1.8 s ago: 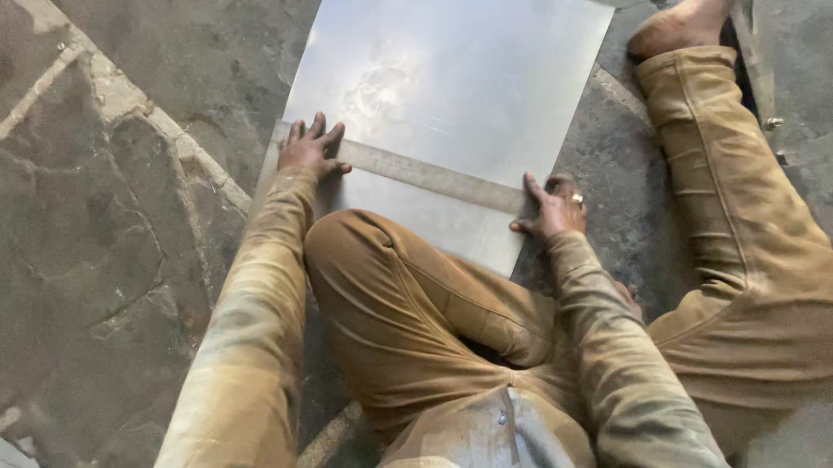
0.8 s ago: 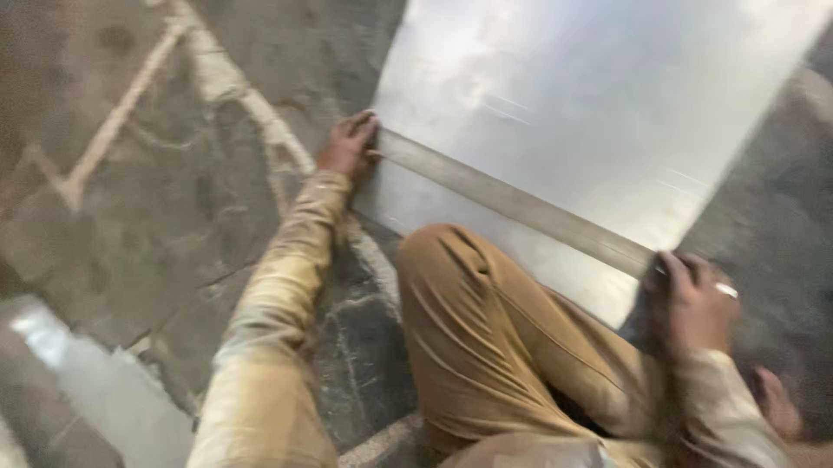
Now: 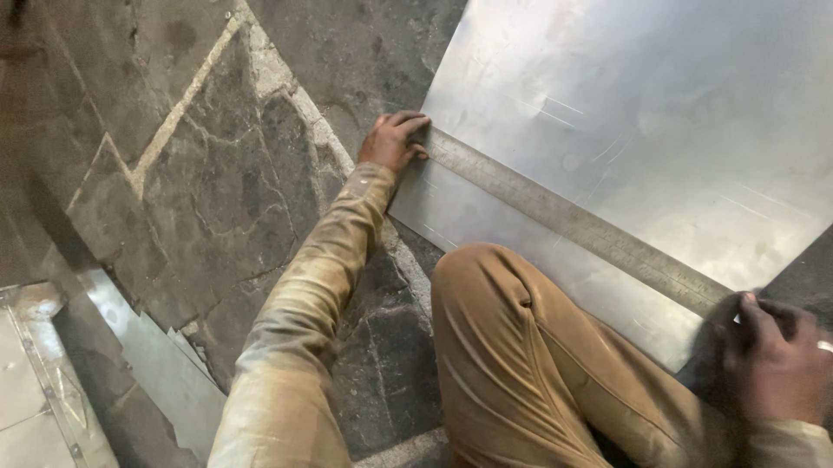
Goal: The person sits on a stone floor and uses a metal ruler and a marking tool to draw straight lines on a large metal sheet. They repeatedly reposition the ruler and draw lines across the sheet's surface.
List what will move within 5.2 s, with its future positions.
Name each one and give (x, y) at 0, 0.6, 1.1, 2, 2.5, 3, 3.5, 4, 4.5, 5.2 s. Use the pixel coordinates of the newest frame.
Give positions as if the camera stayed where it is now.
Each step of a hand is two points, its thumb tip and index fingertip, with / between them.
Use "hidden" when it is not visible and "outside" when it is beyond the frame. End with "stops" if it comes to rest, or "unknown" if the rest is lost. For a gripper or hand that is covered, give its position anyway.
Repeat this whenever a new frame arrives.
L-shaped metal ruler: (566, 218) (542, 211) (546, 213) (563, 213) (538, 225) (534, 219) (549, 218) (553, 221) (535, 217) (552, 219)
small marking tool: (737, 319) (731, 323) (739, 321) (750, 293) (741, 309) (732, 324) (737, 321) (736, 324) (726, 329) (732, 320)
left hand: (424, 156)/(427, 119) (417, 147)/(424, 124) (429, 163)/(420, 120) (508, 187)/(435, 121) (417, 172)/(425, 131) (418, 169)/(420, 132) (422, 165)/(425, 128) (422, 163)/(423, 127) (412, 159)/(417, 129) (494, 184)/(422, 121)
right hand: (729, 332)/(752, 311) (744, 343)/(744, 302) (734, 336)/(748, 303) (769, 301)/(740, 286) (721, 347)/(739, 317) (732, 350)/(746, 314) (738, 339)/(752, 319) (731, 341)/(751, 321) (743, 346)/(739, 313) (739, 333)/(740, 305)

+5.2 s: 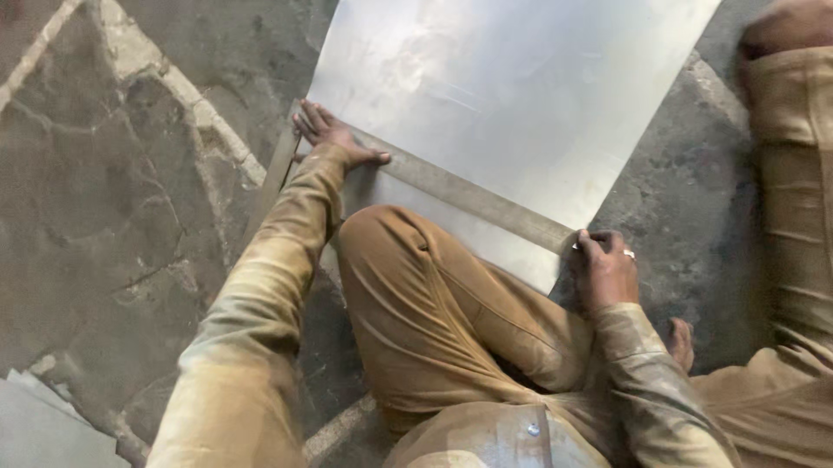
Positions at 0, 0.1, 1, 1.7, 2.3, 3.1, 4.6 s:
L-shaped metal ruler: (440, 183) (435, 179) (445, 181) (442, 181) (449, 130) (449, 179) (435, 176)
large metal sheet: (488, 104) (488, 104) (488, 104) (488, 104) (473, 97) (482, 71) (482, 71)
small marking tool: (575, 246) (577, 242) (574, 203) (566, 215) hidden hidden (599, 224)
left hand: (388, 158)/(314, 102) (394, 157)/(316, 104) (394, 155)/(327, 94) (392, 158)/(329, 97) (376, 150)/(342, 65) (312, 157)/(303, 119) (297, 149)/(297, 116)
right hand: (581, 255)/(579, 233) (585, 249)/(577, 225) (587, 211)/(575, 202) (586, 219)/(572, 213) (539, 193)/(560, 148) (615, 225)/(616, 205) (593, 236)/(601, 203)

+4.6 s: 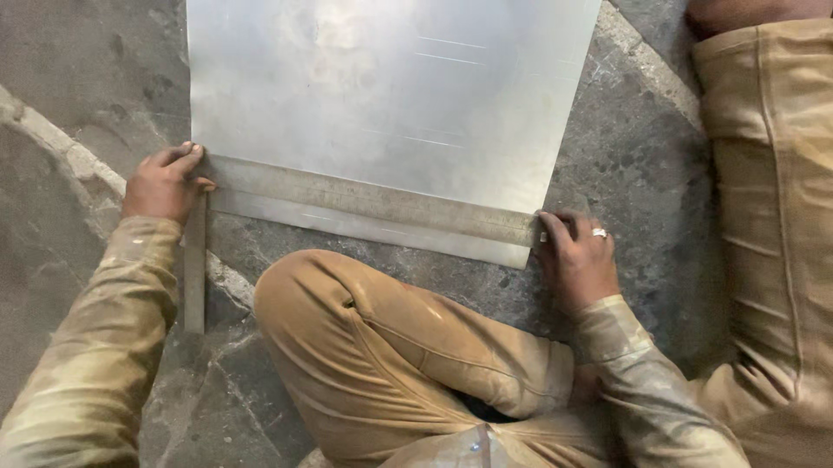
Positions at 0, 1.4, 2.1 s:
L-shaped metal ruler: (364, 200) (391, 196) (378, 186)
small marking tool: (543, 237) (563, 228) (540, 216)
left hand: (209, 184)/(201, 148) (224, 183)/(208, 144) (361, 181)/(310, 172)
right hand: (538, 249)/(543, 213) (565, 228)/(567, 220) (552, 216)/(548, 200)

